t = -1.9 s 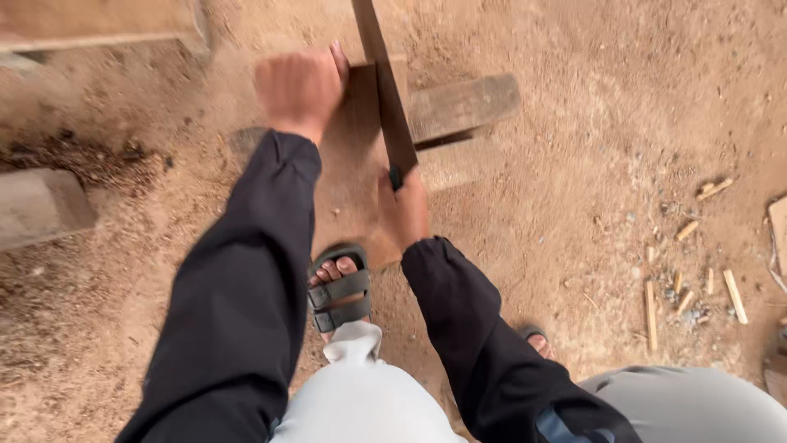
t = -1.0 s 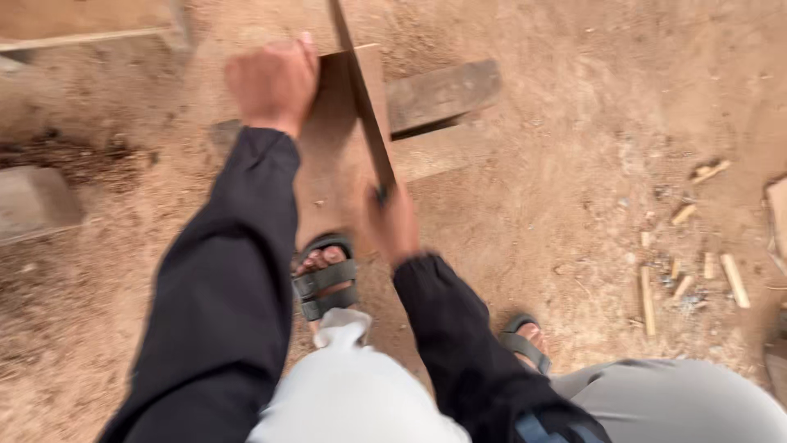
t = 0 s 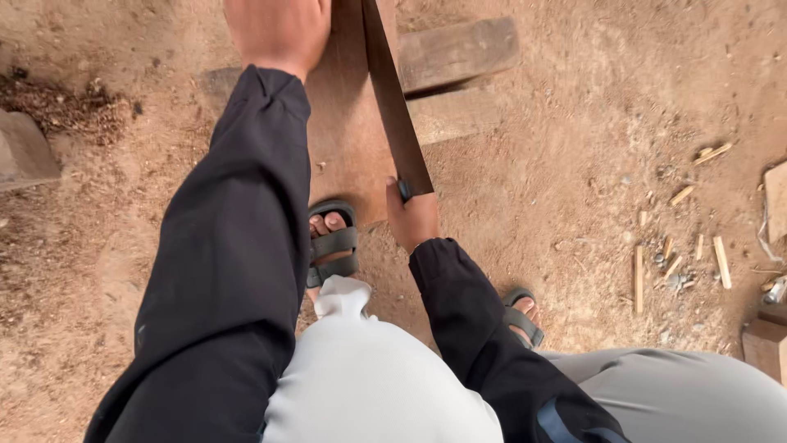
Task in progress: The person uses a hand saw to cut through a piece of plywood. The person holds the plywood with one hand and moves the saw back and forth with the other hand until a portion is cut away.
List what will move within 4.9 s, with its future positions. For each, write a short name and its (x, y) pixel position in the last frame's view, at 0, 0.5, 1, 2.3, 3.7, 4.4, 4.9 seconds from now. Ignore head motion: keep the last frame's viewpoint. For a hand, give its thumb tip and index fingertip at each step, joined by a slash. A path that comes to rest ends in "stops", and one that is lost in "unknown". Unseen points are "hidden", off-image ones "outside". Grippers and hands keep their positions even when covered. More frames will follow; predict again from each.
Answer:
hand saw: (391, 98) (381, 107) (383, 76) (386, 64) (381, 77) (386, 103) (383, 84)
right hand: (391, 181)/(399, 184) (384, 192)/(393, 187) (383, 162)/(395, 150) (383, 152)/(396, 146) (384, 168)/(396, 169) (390, 201)/(401, 199) (386, 180)/(398, 183)

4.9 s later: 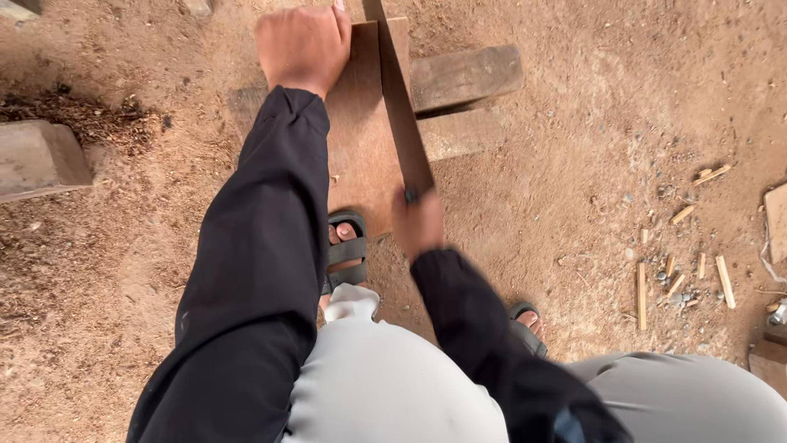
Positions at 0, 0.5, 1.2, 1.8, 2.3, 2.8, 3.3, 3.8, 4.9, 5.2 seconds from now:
hand saw: (397, 101) (396, 96) (394, 123) (396, 118) (392, 112) (390, 106) (394, 91) (391, 97) (383, 120) (382, 103)
left hand: (334, 3)/(317, 50) (329, 2)/(316, 43) (332, 2)/(316, 50) (326, 1)/(310, 42) outside/(311, 39) (327, 5)/(311, 45) outside/(311, 35) outside/(312, 27) outside/(306, 46) outside/(306, 45)
right hand: (397, 190)/(409, 193) (394, 180)/(405, 184) (400, 222)/(409, 217) (397, 209)/(405, 212) (393, 202)/(402, 209) (392, 193)/(406, 191) (389, 172)/(401, 178) (390, 185)/(402, 193) (397, 221)/(405, 216) (390, 204)/(399, 202)

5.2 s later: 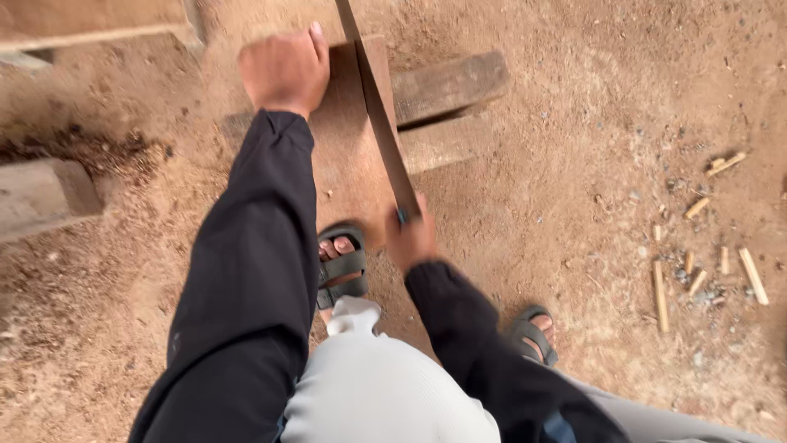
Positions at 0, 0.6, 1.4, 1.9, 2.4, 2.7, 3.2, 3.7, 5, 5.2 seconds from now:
hand saw: (379, 116) (380, 133) (375, 113) (375, 114) (371, 123) (372, 92) (372, 97) (375, 110) (376, 82) (365, 52)
right hand: (393, 211)/(402, 208) (397, 227)/(403, 226) (390, 206)/(399, 210) (393, 217)/(399, 218) (393, 236)/(398, 233) (383, 187)/(396, 188) (382, 184)/(392, 182) (384, 200)/(393, 196) (374, 147)/(394, 131) (366, 125)/(381, 115)

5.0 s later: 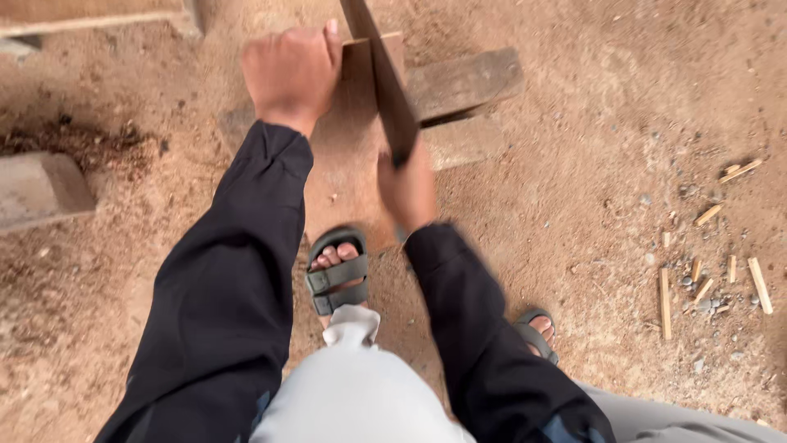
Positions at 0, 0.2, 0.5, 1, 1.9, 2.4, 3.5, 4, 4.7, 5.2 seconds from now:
hand saw: (387, 80) (377, 49) (390, 4) (388, 102) (385, 109) (376, 90) hidden hidden (349, 75) (353, 105)
left hand: (326, 26)/(312, 70) (329, 22)/(316, 66) (340, 25)/(315, 76) (312, 16)/(302, 65) (313, 11)/(301, 58) (315, 5)/(303, 56) (295, 12)/(287, 57) (276, 4)/(269, 55) (296, 3)/(287, 54) (300, 22)/(286, 56)
right hand: (383, 148)/(404, 131) (376, 126)/(391, 115) (385, 75)/(402, 64) (393, 192)/(399, 203) (383, 206)/(389, 227) (377, 183)/(383, 193) unknown

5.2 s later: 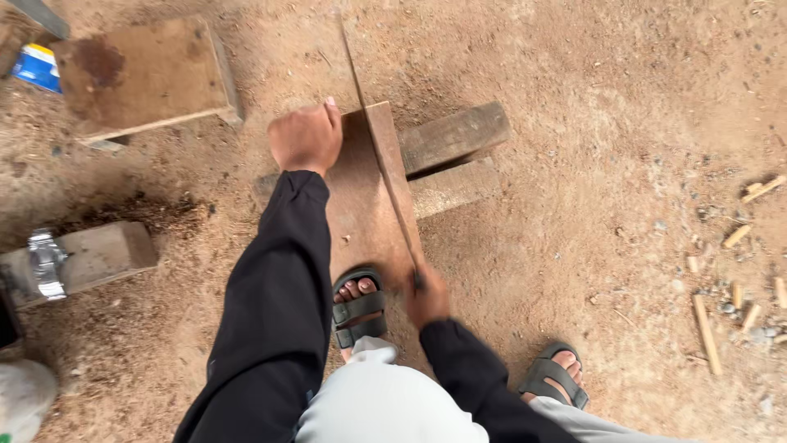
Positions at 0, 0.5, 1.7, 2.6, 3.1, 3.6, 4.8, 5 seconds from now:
hand saw: (379, 158) (383, 170) (387, 160) (388, 150) (392, 161) (393, 166) (387, 177) (392, 169)
right hand: (409, 272)/(413, 249) (412, 281)/(413, 263) (411, 247)/(418, 247) (409, 236)/(418, 232) (416, 246)/(424, 244) (411, 264)/(417, 264) (413, 280)/(419, 282) (413, 265)/(419, 264)

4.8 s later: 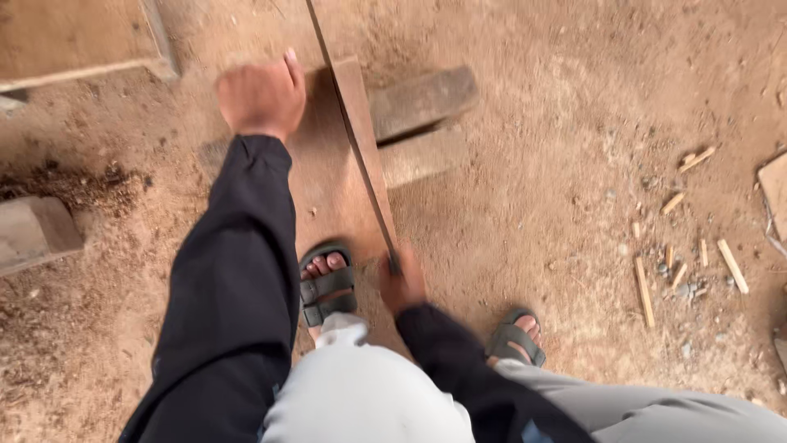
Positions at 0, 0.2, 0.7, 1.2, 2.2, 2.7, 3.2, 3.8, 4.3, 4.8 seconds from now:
hand saw: (354, 141) (360, 133) (352, 129) (358, 148) (360, 120) (358, 128) (356, 145) (357, 142) (354, 109) (358, 114)
right hand: (384, 252)/(390, 254) (383, 236)/(389, 235) (376, 229)/(387, 230) (384, 260)/(393, 262) (381, 224)/(387, 227) (384, 235)/(391, 234) (382, 268)/(390, 264) (387, 256)/(395, 260) (372, 196)/(385, 187) (378, 206)/(388, 206)

